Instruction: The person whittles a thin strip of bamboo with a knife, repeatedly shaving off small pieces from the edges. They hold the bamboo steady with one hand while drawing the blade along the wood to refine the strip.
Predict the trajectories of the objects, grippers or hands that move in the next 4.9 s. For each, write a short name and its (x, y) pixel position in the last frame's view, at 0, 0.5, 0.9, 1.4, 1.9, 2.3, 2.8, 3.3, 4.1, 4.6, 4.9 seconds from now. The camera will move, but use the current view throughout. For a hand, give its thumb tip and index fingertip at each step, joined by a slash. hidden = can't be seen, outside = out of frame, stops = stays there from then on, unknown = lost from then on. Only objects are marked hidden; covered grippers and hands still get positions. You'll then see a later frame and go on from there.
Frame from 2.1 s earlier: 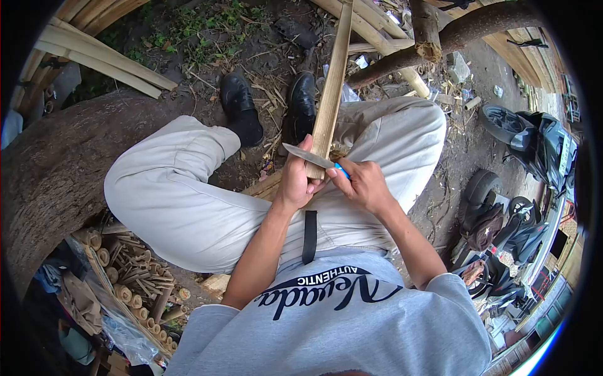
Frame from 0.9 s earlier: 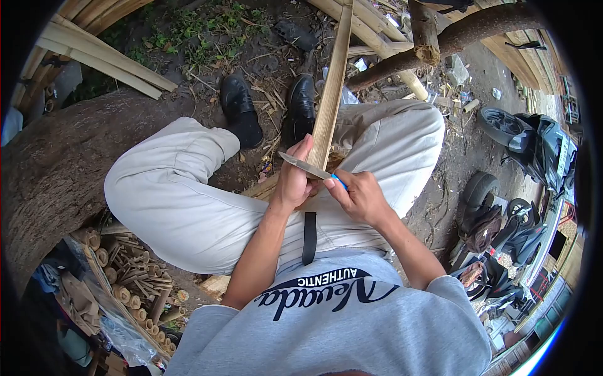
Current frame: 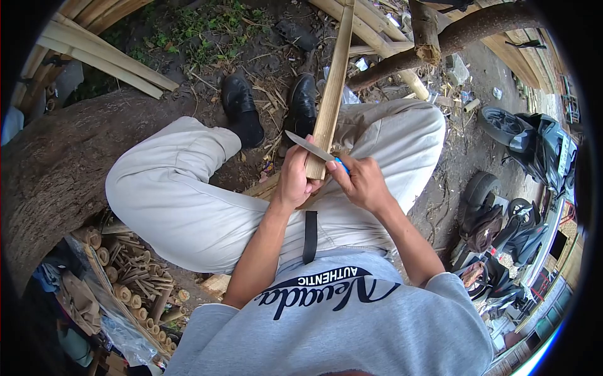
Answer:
long thin bamboo strip: (333, 87) (335, 87) (336, 88) (333, 84) (333, 89) (333, 86) (330, 71) (333, 74) (327, 77) stops
knife with blue handle: (322, 154) (326, 142) (329, 133) (316, 164) (320, 172) (319, 174) (309, 167) (328, 139) (321, 146) (317, 165) (314, 166)
left hand: (305, 137)/(320, 151) (306, 136)/(325, 149) (305, 138)/(322, 146) (304, 140)/(320, 146) (304, 134)/(320, 149) (303, 133)/(319, 147) (295, 129)/(313, 144) (298, 132)/(314, 150) (298, 136)/(313, 156) (312, 142)/(319, 164) (314, 145)/(318, 163)
right hand: (329, 164)/(344, 173) (329, 153)/(342, 161) (331, 149)/(346, 160) (321, 171)/(336, 175) (329, 180)/(338, 193) (326, 182)/(341, 195) (319, 173)/(338, 178) (332, 148)/(345, 161) (325, 158)/(337, 171) (324, 173)/(339, 179) (319, 175)/(334, 184)

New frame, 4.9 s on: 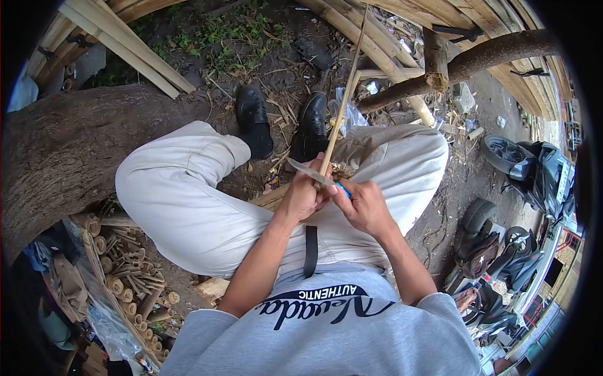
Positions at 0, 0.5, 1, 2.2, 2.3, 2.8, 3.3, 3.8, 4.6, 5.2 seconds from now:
long thin bamboo strip: (345, 98) (346, 99) (346, 98) (346, 97) (343, 97) (348, 94) (349, 99) (353, 98) (321, 141) (285, 126)
knife with blue handle: (324, 180) (326, 170) (325, 177) (342, 144) (326, 170) (329, 165) (341, 145) (345, 167) (325, 208) (303, 187)
left hand: (326, 160)/(328, 177) (320, 165)/(328, 174) (321, 156)/(328, 176) (324, 156)/(331, 174) (319, 161)/(329, 177) (323, 159)/(332, 168) (325, 158)/(327, 181) (332, 188)/(333, 184) (305, 227)/(304, 222) (285, 201)/(286, 206)
right hand: (329, 188)/(340, 199) (332, 178)/(349, 188) (329, 183)/(339, 193) (341, 155)/(354, 168) (330, 180)/(346, 186) (333, 177)/(347, 184) (342, 155)/(352, 169) (337, 171)/(345, 185) (309, 219)/(315, 232) (290, 203)/(297, 214)

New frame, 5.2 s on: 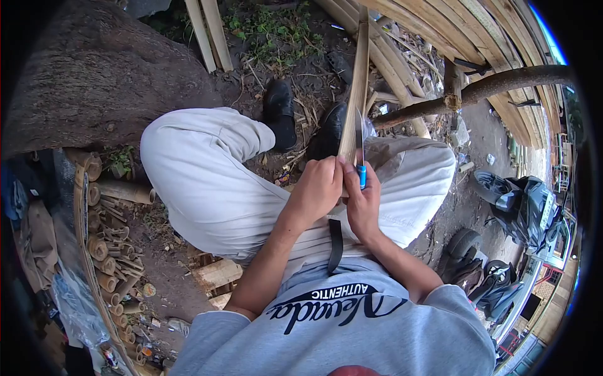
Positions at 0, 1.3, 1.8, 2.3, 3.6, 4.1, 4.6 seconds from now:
long thin bamboo strip: (356, 99) (379, 79) (369, 78) (367, 86) (368, 89) (370, 96) (367, 91)
knife with blue handle: (361, 155) (379, 146) (366, 154) (368, 146) (355, 153) (371, 129) (358, 147)
left hand: (343, 165)/(338, 174) (363, 128)/(359, 150) (350, 120)/(353, 147) (351, 133)/(352, 150) (352, 148)/(347, 150) (355, 137)/(355, 155) (349, 136)/(347, 152)
right hand: (347, 168)/(348, 182) (378, 141)/(376, 153) (373, 161)/(383, 173) (373, 149)/(380, 167) (360, 155)/(370, 167) (371, 139)/(377, 156) (367, 148)/(370, 164)

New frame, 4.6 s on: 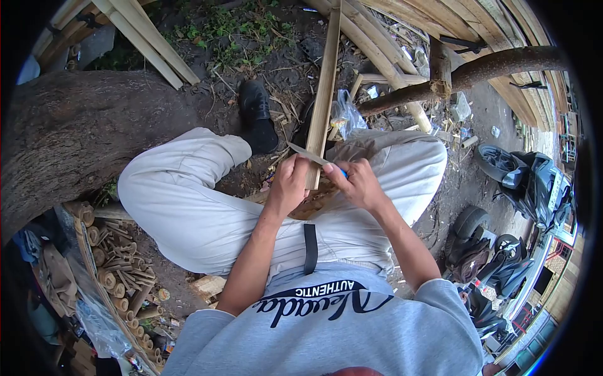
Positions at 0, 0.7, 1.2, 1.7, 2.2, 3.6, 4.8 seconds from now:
long thin bamboo strip: (325, 97) (320, 94) (318, 95) (317, 99) (320, 96) (325, 94) (307, 90)
knife with blue handle: (321, 162) (314, 165) (313, 164) (316, 152) (313, 155) (336, 120) (401, 105)
left hand: (306, 155)/(309, 169) (300, 150)/(310, 176) (298, 152)/(309, 174) (304, 157)/(310, 174) (302, 155)/(311, 177) (308, 152)/(316, 172) (283, 143)/(295, 163)
right hand: (329, 164)/(339, 177) (320, 168)/(332, 181) (318, 169)/(331, 180) (322, 157)/(325, 169) (316, 162)/(328, 175) (341, 130)/(350, 144) (379, 114)/(377, 130)

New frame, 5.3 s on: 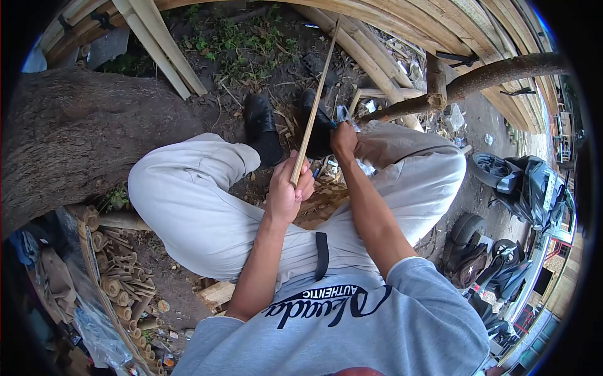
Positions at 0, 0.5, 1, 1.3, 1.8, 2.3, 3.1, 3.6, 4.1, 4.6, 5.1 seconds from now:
long thin bamboo strip: (317, 102) (321, 101) (320, 103) (321, 103) (323, 102) (327, 102) (331, 101) stops
knife with blue handle: (338, 124) (370, 91) (327, 125) (366, 99) (354, 124) (342, 99) (322, 165) (328, 148) (319, 181) (322, 166) (324, 173)
left hand: (291, 150)/(304, 170) (295, 153)/(308, 172) (295, 154)/(307, 173) (297, 154)/(310, 174) (298, 155)/(312, 175) (302, 157)/(316, 177) (309, 159)/(322, 177) (313, 160)/(322, 179) (312, 161)/(321, 176) (313, 162)/(323, 178) (311, 163)/(326, 178)
right hand: (334, 130)/(339, 129) (357, 102)/(360, 105) (323, 140)/(331, 138) (354, 100)/(349, 107) (354, 129)/(356, 128) (336, 107)/(343, 113) (339, 174)/(346, 179) (334, 155)/(350, 166) (324, 184)/(339, 189) (332, 166)/(345, 174) (331, 177)/(351, 178)

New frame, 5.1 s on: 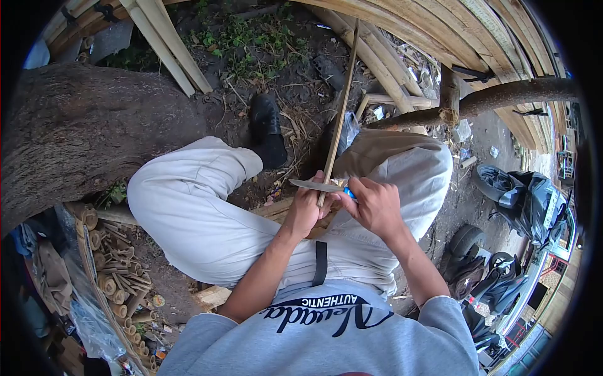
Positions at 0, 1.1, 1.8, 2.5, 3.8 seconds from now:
knife with blue handle: (329, 188) (330, 156) (348, 170) (333, 172) (334, 189)
left hand: (316, 175)/(330, 191) (312, 171)/(322, 192) (324, 169)/(333, 190) (321, 173)/(334, 191) (330, 185)/(339, 202)
right hand: (336, 193)/(356, 194) (336, 166)/(351, 171) (356, 177)/(371, 190) (340, 181)/(358, 188) (343, 191)/(363, 195)

